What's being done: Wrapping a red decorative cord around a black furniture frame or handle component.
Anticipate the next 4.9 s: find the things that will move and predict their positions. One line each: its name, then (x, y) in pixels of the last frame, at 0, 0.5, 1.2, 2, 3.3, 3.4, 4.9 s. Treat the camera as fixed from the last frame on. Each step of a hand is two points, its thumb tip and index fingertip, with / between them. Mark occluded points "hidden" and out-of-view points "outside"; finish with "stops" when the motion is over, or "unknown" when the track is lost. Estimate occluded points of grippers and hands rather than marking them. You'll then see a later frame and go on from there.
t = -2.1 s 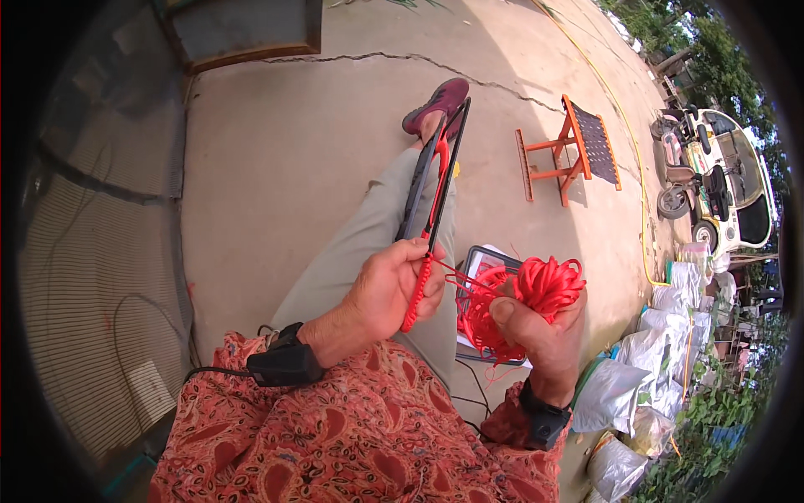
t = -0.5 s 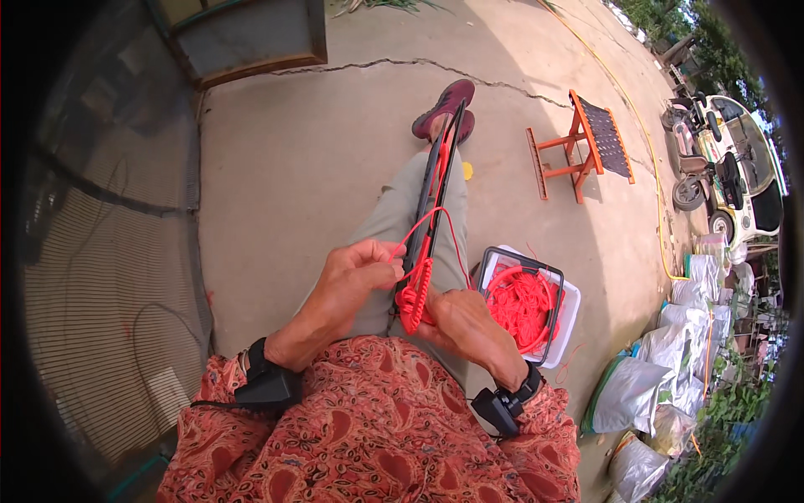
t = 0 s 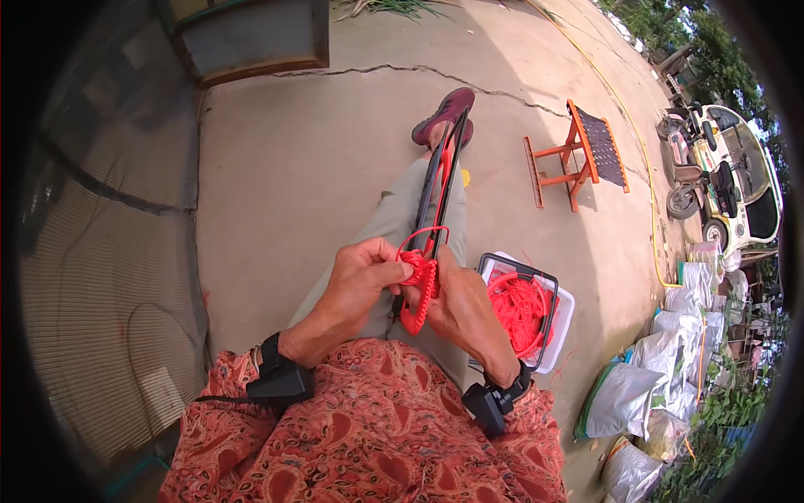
bundle of red cord: (417, 273) (405, 243) (577, 285) (466, 290) (468, 201) (458, 199) (478, 245)
black frame with red handle: (433, 226) (430, 217) (436, 227) (450, 232) (437, 236) (437, 236) (449, 231)
left hand: (406, 266)/(403, 267) (386, 226)/(380, 226) (405, 234)/(412, 244) (437, 271)/(442, 270) (416, 208)/(412, 184) (423, 202)/(416, 172) (452, 274)/(461, 283)
right hand: (418, 291)/(433, 273) (421, 250)/(420, 225) (622, 235)/(600, 234) (464, 278)/(452, 272) (479, 220)/(486, 163) (474, 218)/(475, 154) (532, 247)/(509, 230)

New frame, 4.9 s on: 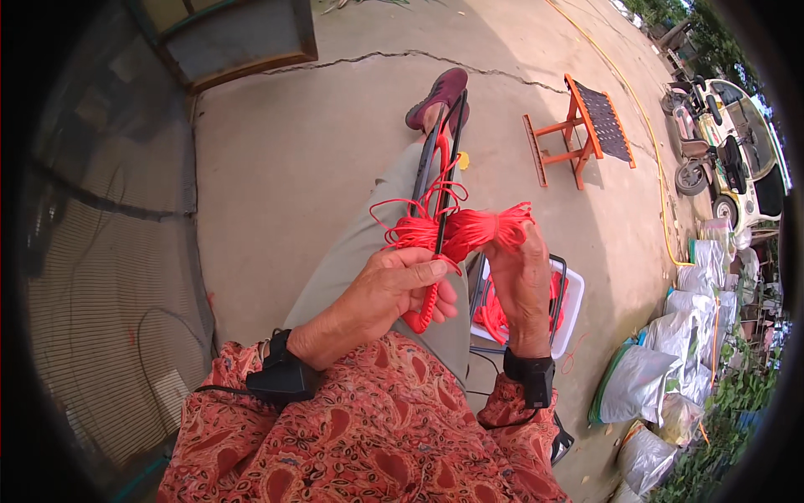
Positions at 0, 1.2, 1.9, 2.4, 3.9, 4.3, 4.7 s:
bundle of red cord: (467, 229) (501, 268) (461, 275) (510, 277) (398, 288) (395, 248) (393, 240)
black frame with red handle: (436, 216) (430, 218) (438, 219) (423, 217) (419, 215) (411, 208) (410, 192)
left hand: (439, 261)/(452, 270) (435, 263)/(447, 264) (441, 256)/(453, 246) (412, 240)/(438, 255) (393, 264)/(387, 270) (375, 232)/(364, 243) (375, 217)/(360, 232)
right hand: (526, 228)/(501, 212) (482, 270)/(479, 251) (431, 305)/(440, 303) (455, 310)/(474, 301) (422, 300)/(425, 284) (424, 261)/(431, 234) (394, 251)/(398, 213)

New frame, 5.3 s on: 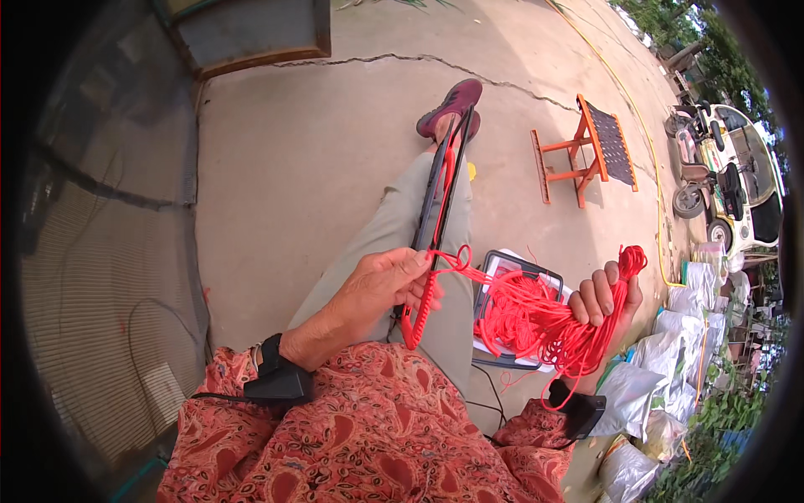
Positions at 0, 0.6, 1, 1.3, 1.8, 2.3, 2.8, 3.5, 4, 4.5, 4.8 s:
bundle of red cord: (585, 321) (507, 309) (473, 300) (507, 310) (519, 276) (446, 203) (456, 220) (454, 235) (464, 242) (451, 238) (462, 253)
black frame with red handle: (433, 229) (443, 229) (448, 233) (449, 236) (442, 235) (438, 241) (436, 249) (433, 270) (442, 260) (461, 245) (465, 235)
left hand: (421, 252)/(435, 274) (428, 250)/(453, 255) (434, 264)/(448, 279) (437, 266)/(462, 278) (432, 272)/(446, 281) (436, 215)/(436, 191) (417, 260)/(420, 250) (399, 257)/(402, 242) (440, 297)/(446, 300) (447, 317)/(460, 318) (452, 313)/(457, 317)
right hand: (635, 272)/(619, 279) (494, 306)/(490, 284) (459, 291)/(453, 290) (481, 314)/(484, 323) (507, 265)/(514, 246) (461, 217)/(460, 145) (448, 279)/(454, 263) (464, 294)/(464, 288) (441, 309)/(454, 289) (490, 282)/(486, 272) (522, 261)/(502, 259)

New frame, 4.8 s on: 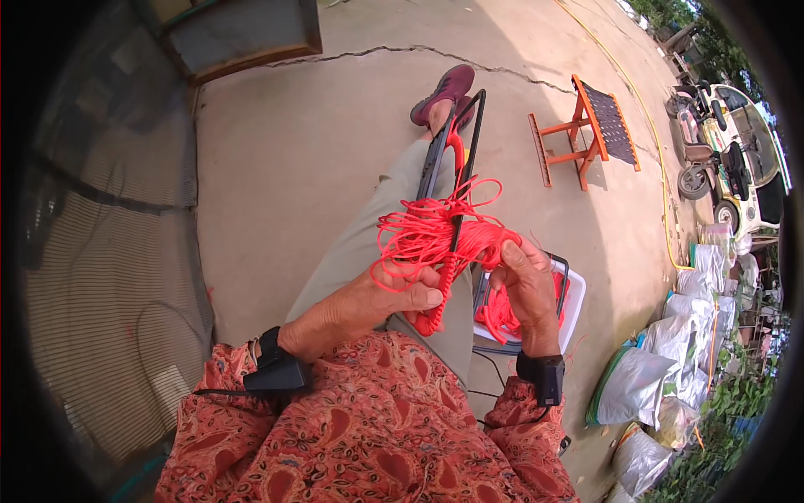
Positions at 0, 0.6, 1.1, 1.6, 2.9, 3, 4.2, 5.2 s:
bundle of red cord: (450, 236) (483, 252) (463, 223) (557, 241) (515, 284) (544, 290) (582, 295) hidden
black frame with red handle: (450, 216) (429, 211) (426, 197) (428, 213) (439, 216) (440, 216) (435, 216) (437, 197)
left hand: (439, 297)/(447, 301) (423, 269)/(430, 281) (444, 242)/(448, 218) (408, 240)/(418, 243) (440, 263)/(452, 264) (440, 263)/(452, 264) (428, 246)/(446, 258) (453, 262)/(460, 241)
right hand: (512, 241)/(492, 240) (523, 263)/(530, 258) (493, 234)/(489, 189) (615, 185)/(577, 191) (496, 294)/(502, 295) (512, 293)/(518, 298) (505, 313)/(519, 292) unknown

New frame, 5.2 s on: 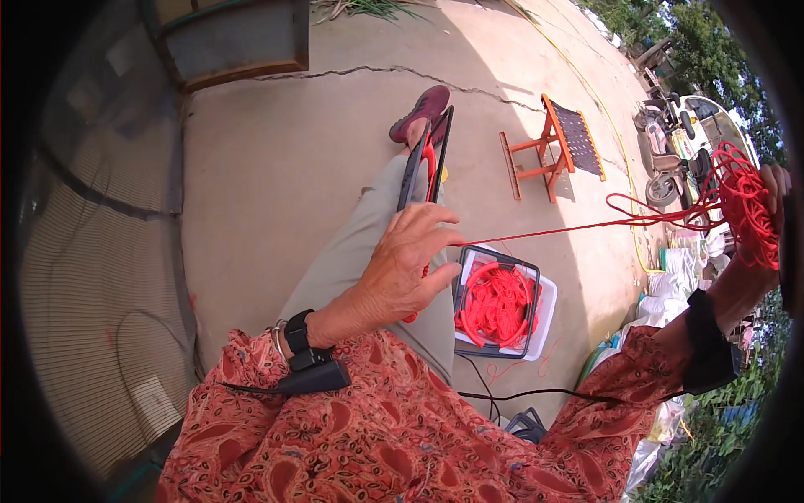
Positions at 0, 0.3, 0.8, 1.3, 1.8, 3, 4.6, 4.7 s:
bundle of red cord: (744, 204) (624, 248) (405, 299) (384, 257) (379, 219) (433, 272) (405, 192) (408, 195)
black frame with red handle: (421, 201) (403, 218) (408, 212) (405, 210) (422, 185) (426, 213) (417, 226) (417, 226)
left hand: (439, 258)/(445, 239) (402, 201)/(403, 224) (348, 205)/(355, 230) (368, 239)/(369, 252) (362, 202)/(362, 223) (396, 251)/(402, 243) (358, 212)/(356, 203) (363, 221)/(361, 212)

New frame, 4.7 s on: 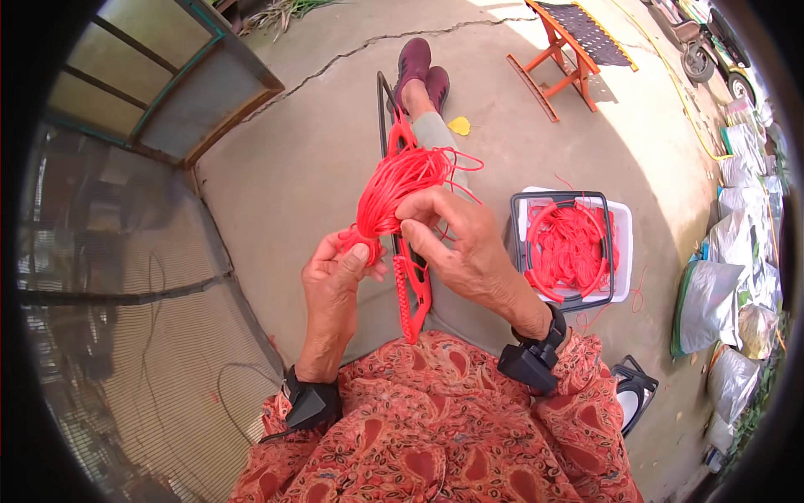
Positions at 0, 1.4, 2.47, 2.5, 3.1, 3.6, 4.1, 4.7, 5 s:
bundle of red cord: (389, 195) (462, 216) (485, 245) (469, 250) (480, 305) (446, 315) (499, 252) (461, 268) (468, 270)
black frame with red handle: (401, 233) (416, 199) (405, 200) (405, 199) (410, 201) (404, 201) (401, 210) (396, 215) (396, 215)
left hand: (355, 240)/(357, 227) (417, 261)/(444, 260) (410, 252)/(429, 253) (410, 252)/(429, 252) (418, 250)/(437, 249) (411, 239)/(426, 230) (400, 248)/(421, 245) (339, 218)/(353, 246) (334, 198)/(344, 230)
right hand: (409, 232)/(411, 213) (509, 171)/(494, 165) (472, 252)/(464, 223) (450, 248)/(438, 223) (473, 248)/(492, 272) (422, 310)/(428, 318) (459, 261)/(488, 269) (429, 287)/(447, 264) (448, 289)/(445, 258)

